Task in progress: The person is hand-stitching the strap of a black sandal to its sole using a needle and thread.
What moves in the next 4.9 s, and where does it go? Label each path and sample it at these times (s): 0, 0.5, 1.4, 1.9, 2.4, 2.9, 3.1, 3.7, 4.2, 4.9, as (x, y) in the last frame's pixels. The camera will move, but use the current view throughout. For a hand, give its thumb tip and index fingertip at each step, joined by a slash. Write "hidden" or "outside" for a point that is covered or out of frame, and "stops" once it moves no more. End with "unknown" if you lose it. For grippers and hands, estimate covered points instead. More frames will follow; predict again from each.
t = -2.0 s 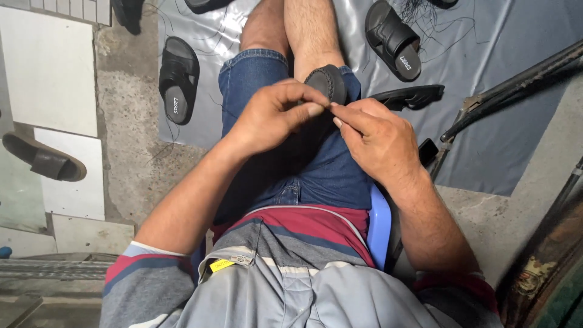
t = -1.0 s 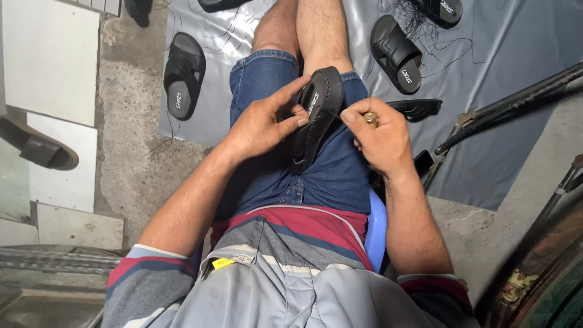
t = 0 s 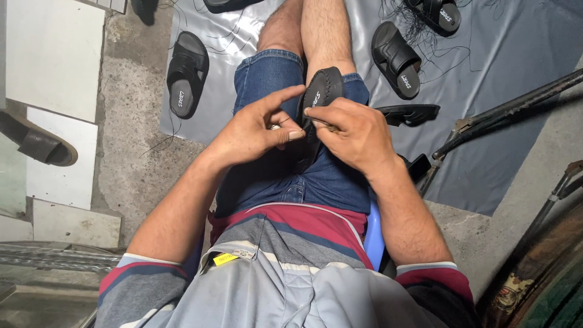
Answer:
black sandal with stitched sole edge: (314, 113) (312, 119) (317, 120) (316, 118) (308, 117) (313, 117) (331, 109) (333, 104) (329, 105) (326, 113)
stitching awl with brass collar: (322, 125) (545, 136) (373, 117) (379, 113) (352, 106) (328, 101) (346, 101) (342, 99) (339, 97) (336, 100)
black stitching thread: (303, 126) (455, 97) (338, 113) hidden hidden hidden hidden hidden hidden hidden
left hand: (298, 135)/(300, 89) (283, 114)/(295, 104) (318, 107)/(323, 92) (311, 107)/(311, 92) (289, 104)/(291, 80) (318, 107)/(319, 100) (335, 110)/(336, 104) (341, 109)/(343, 102) (333, 107)/(336, 101) (323, 105)/(335, 82)
right hand: (319, 119)/(309, 112) (582, 114)/outside (348, 108)/(348, 104) (357, 110)/(357, 97) (351, 116)/(339, 99) (350, 112)/(334, 99) (361, 114)/(347, 99) (367, 115)/(356, 101) (352, 106)/(346, 95) (346, 111)/(339, 97)

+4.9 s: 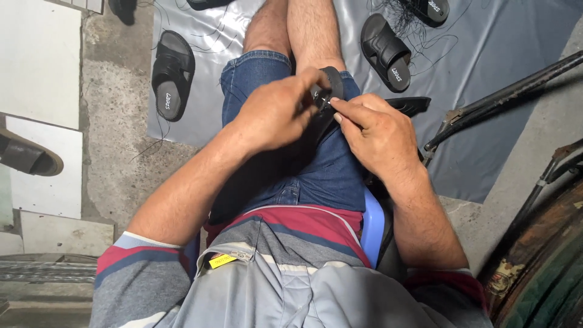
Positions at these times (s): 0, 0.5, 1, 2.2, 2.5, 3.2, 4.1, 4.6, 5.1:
black sandal with stitched sole edge: (319, 115) (312, 118) (310, 116) (303, 115) (302, 117) (303, 122) (304, 117) (299, 117) (299, 117)
stitching awl with brass collar: (328, 102) (363, 113) (354, 127) (316, 115) (522, 99) (368, 109) (364, 116) (341, 106) (316, 96)
black stitching thread: hidden hidden hidden (295, 109) (414, 98) (241, 164) (328, 118) hidden hidden
left hand: (315, 107)/(326, 83) (309, 99)/(324, 82) (318, 104)/(324, 94) (290, 112)/(289, 68) (286, 100)/(293, 92) (262, 151)/(279, 157) (299, 107)/(306, 86) (177, 51)/(173, 61) (266, 95)/(247, 46)
right hand: (339, 112)/(332, 99) (341, 115)/(343, 91) (335, 132)/(340, 130) (304, 110)/(298, 103) (561, 54)/(562, 60) (343, 101)/(342, 94) (340, 116)/(338, 111) (360, 109)/(350, 84) (340, 108)/(318, 96)

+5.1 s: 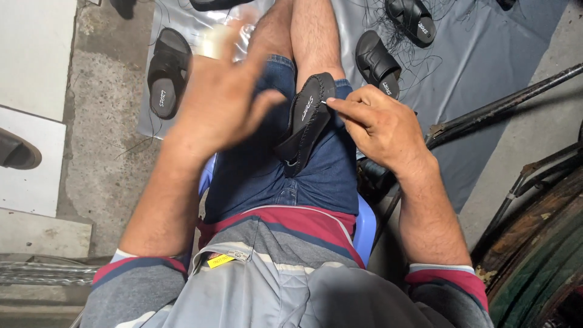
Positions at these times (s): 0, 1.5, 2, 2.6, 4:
black sandal with stitched sole edge: (306, 121) (330, 113) (330, 118) (322, 123) (313, 122)
stitching awl with brass collar: (327, 103) (344, 105) hidden hidden (356, 102)
left hand: (281, 98)/(269, 51) (337, 114)/(338, 110) (337, 109)/(342, 102) (328, 104)/(343, 92) (301, 95)/(303, 79)
right hand: (349, 116)/(329, 103) (355, 111)/(350, 102) (353, 111)/(349, 102) (390, 120)/(379, 98) (344, 99)/(342, 92)

